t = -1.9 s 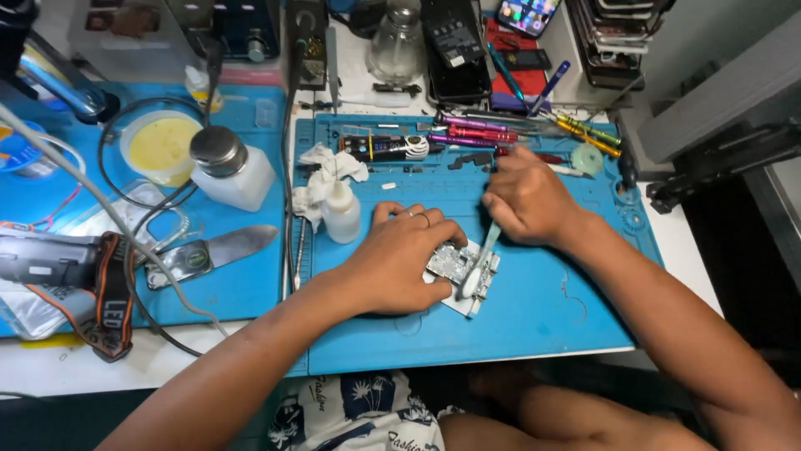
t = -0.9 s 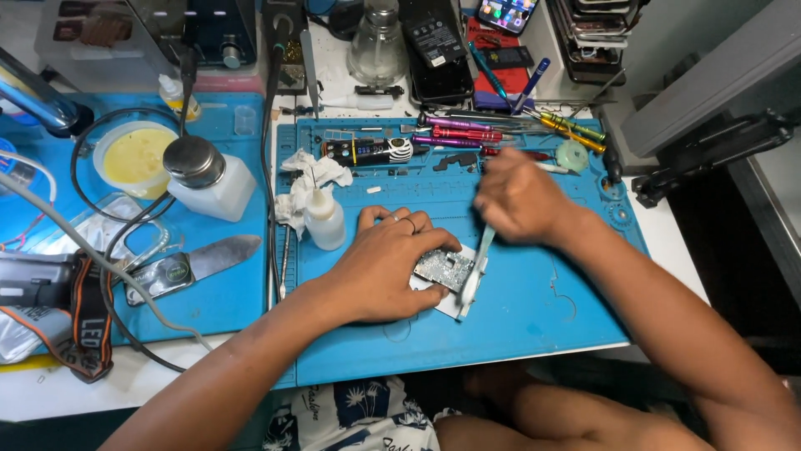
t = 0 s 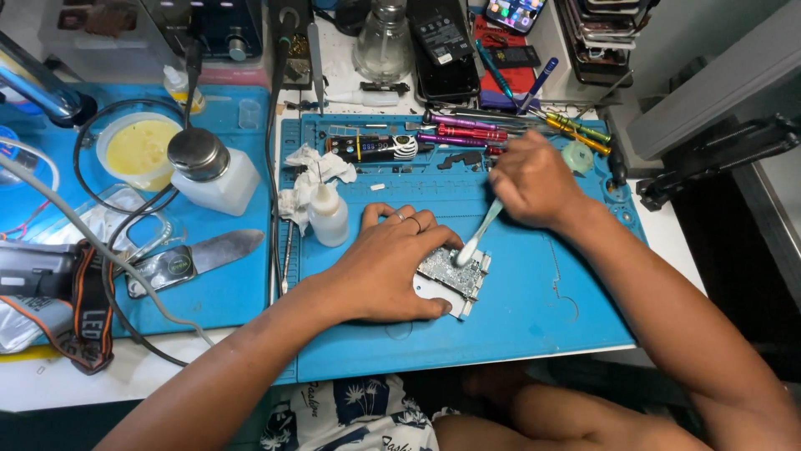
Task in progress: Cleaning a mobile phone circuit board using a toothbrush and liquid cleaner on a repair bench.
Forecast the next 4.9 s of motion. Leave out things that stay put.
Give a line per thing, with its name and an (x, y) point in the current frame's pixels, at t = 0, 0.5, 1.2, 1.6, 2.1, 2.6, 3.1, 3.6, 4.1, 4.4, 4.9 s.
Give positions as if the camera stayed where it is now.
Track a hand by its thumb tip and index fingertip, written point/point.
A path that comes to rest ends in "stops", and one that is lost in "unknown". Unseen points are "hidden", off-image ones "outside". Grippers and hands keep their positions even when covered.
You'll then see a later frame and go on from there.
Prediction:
pale green toothbrush: (482, 229) (482, 239) (475, 226) (482, 225) (475, 223) (467, 218) (466, 229) (476, 242) (472, 223) (474, 217) (453, 231)
phone circuit board in metal holder: (448, 278) (453, 276) (455, 274) (457, 272) (428, 260) (428, 260) (428, 260) (428, 260) (443, 269) stops
left hand: (442, 307)/(452, 250) (450, 312)/(452, 248) (463, 311)/(458, 249) (457, 308)/(456, 245) outside (415, 336)/(413, 337) (422, 354)/(426, 344) (425, 391)/(420, 359) (424, 298)/(436, 242) (437, 289)/(459, 220) (455, 308)/(454, 218)
right hand: (491, 177)/(513, 190) (482, 189)/(504, 203) (483, 179)/(508, 195) (490, 178)/(512, 196) (485, 175)/(505, 195) (473, 172)/(493, 192) (473, 180)/(489, 196) (481, 188)/(505, 205) (488, 176)/(508, 195) (494, 171)/(512, 189) (463, 183)/(481, 195)

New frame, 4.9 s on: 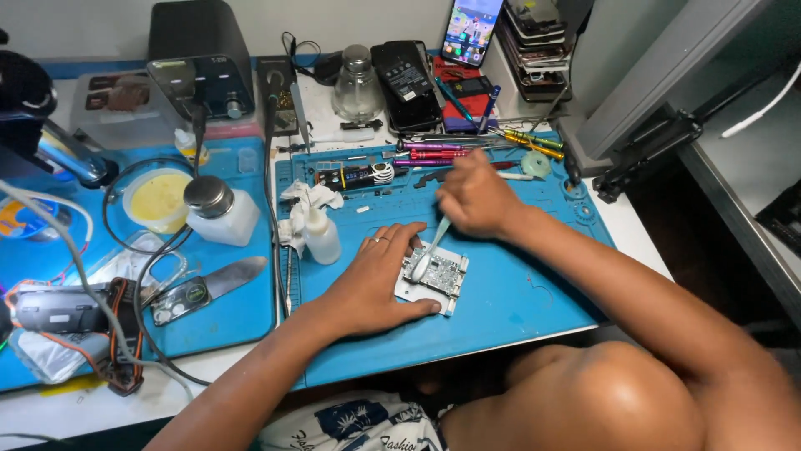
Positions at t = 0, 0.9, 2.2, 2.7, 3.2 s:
pale green toothbrush: (434, 242) (440, 226) (449, 230) (448, 235) (466, 223)
right hand: (437, 198)/(455, 207) (445, 183)/(462, 195) (458, 187)/(474, 200) (452, 193)/(473, 204) (476, 173)/(493, 189)

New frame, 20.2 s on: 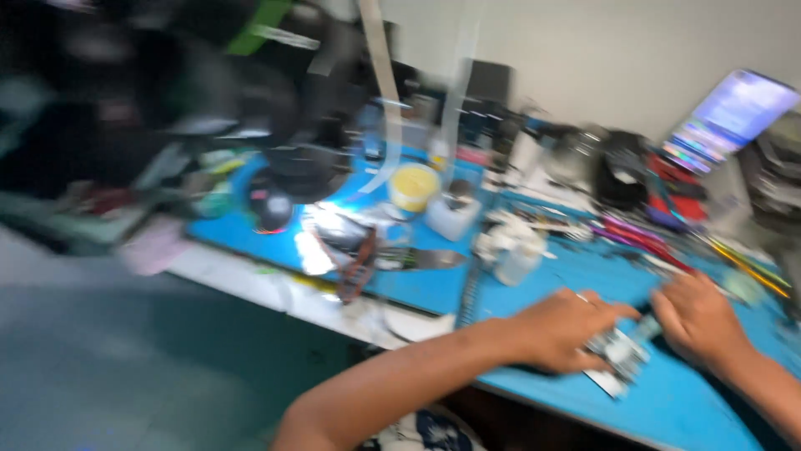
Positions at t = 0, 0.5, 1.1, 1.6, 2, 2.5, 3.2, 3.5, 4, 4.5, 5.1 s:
pale green toothbrush: (643, 332) (647, 338) (663, 337) (639, 340) (637, 323) (623, 334) (611, 333) (598, 331) (624, 309) (626, 303) (607, 329)
left hand: (609, 370)/(638, 317) (603, 368)/(647, 317) (614, 376)/(644, 323) (611, 378)/(643, 321) (617, 379)/(640, 316) (616, 379)/(638, 315) (610, 374)/(635, 300) (598, 364)/(622, 297) (611, 367)/(626, 291) (606, 366)/(623, 295) (607, 368)/(631, 305)
right hand: (656, 296)/(672, 316) (673, 297)/(688, 319) (686, 298)/(700, 321) (653, 296)/(670, 317) (656, 285)/(673, 310) (645, 291)/(653, 314) (622, 293)/(644, 311) (618, 291)/(633, 306) (645, 273)/(661, 290) (641, 270)/(657, 293) (630, 293)/(647, 310)

